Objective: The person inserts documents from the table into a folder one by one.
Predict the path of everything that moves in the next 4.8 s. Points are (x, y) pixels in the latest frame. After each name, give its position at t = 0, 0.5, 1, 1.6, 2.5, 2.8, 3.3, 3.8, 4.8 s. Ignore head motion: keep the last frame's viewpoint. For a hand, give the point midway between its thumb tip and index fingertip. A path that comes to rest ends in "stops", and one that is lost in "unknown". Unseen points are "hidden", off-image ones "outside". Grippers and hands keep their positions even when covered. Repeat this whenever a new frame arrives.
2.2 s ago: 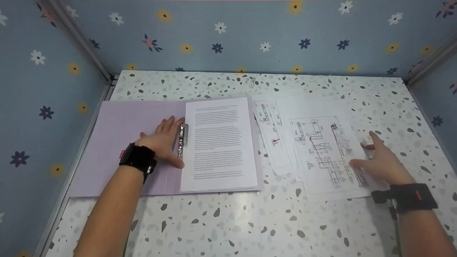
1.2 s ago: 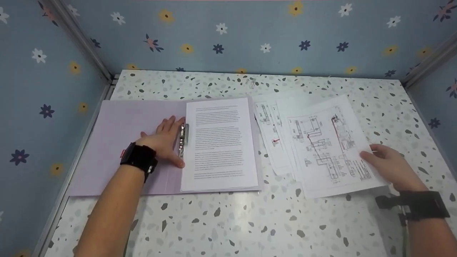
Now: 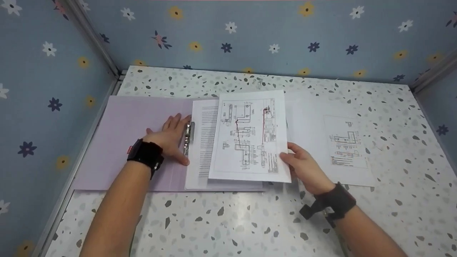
technical drawing sheet with red lines: (251, 136) (232, 140) (227, 142) stops
right hand: (274, 145) (254, 148) (248, 150) (247, 152) (246, 152) (247, 151) (246, 152) (256, 147) (348, 143)

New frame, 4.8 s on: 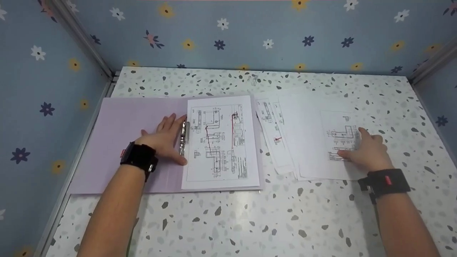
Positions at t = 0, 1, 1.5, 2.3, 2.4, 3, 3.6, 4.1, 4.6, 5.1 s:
sheet with small technical drawing: (325, 136) (325, 135) (326, 136) (330, 137) (329, 136) (332, 135) (320, 114) (298, 115) (276, 124) (240, 140)
right hand: (345, 138) (348, 136) (352, 137) (362, 146) (362, 146) (369, 138) (352, 127) (328, 128) (300, 132) (264, 144)

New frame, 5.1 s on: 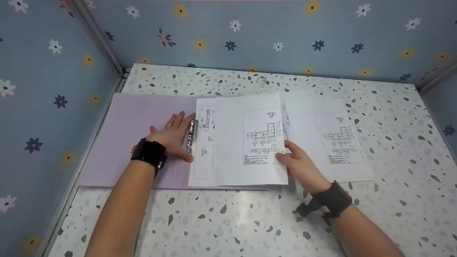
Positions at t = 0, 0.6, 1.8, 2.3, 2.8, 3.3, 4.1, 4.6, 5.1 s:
sheet with small technical drawing: (249, 139) (232, 140) (227, 141) (225, 140) (225, 140) (226, 141) (226, 141) (229, 143) (229, 143)
right hand: (271, 145) (255, 148) (249, 152) (248, 153) (248, 153) (248, 154) (248, 153) (267, 149) (339, 131)

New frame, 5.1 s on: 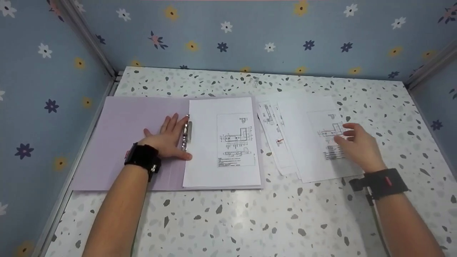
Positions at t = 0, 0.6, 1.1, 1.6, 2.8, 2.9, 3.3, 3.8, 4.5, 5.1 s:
sheet with small technical drawing: (320, 136) (320, 136) (320, 136) (320, 137) (337, 119) (339, 115) (309, 110) (250, 122) (227, 140) (223, 141)
right hand: (331, 129) (334, 140) (336, 137) (339, 140) (367, 132) (364, 130) (329, 127) (273, 133) (246, 147) (242, 149)

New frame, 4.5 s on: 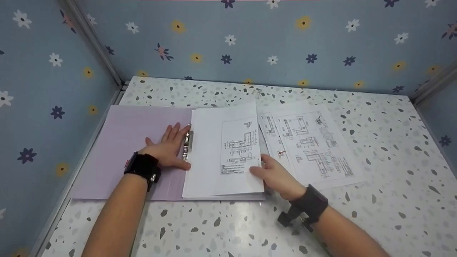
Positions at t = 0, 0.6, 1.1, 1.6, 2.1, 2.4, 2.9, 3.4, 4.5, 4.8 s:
right hand: (247, 158) (243, 160) (242, 161) (249, 159) (329, 141) (344, 153) (343, 155) (341, 155) (341, 153) (341, 152)

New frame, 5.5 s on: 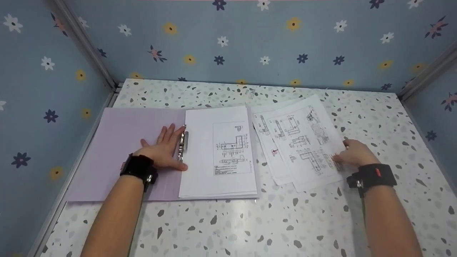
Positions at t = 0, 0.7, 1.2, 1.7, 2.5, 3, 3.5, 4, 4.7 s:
sheet with large black technical drawing: (306, 143) (316, 131) (305, 105) (241, 135) (216, 151) stops
right hand: (334, 147) (339, 139) (321, 122) (263, 146) (238, 158) (238, 158) (241, 158) (249, 158) (312, 140)

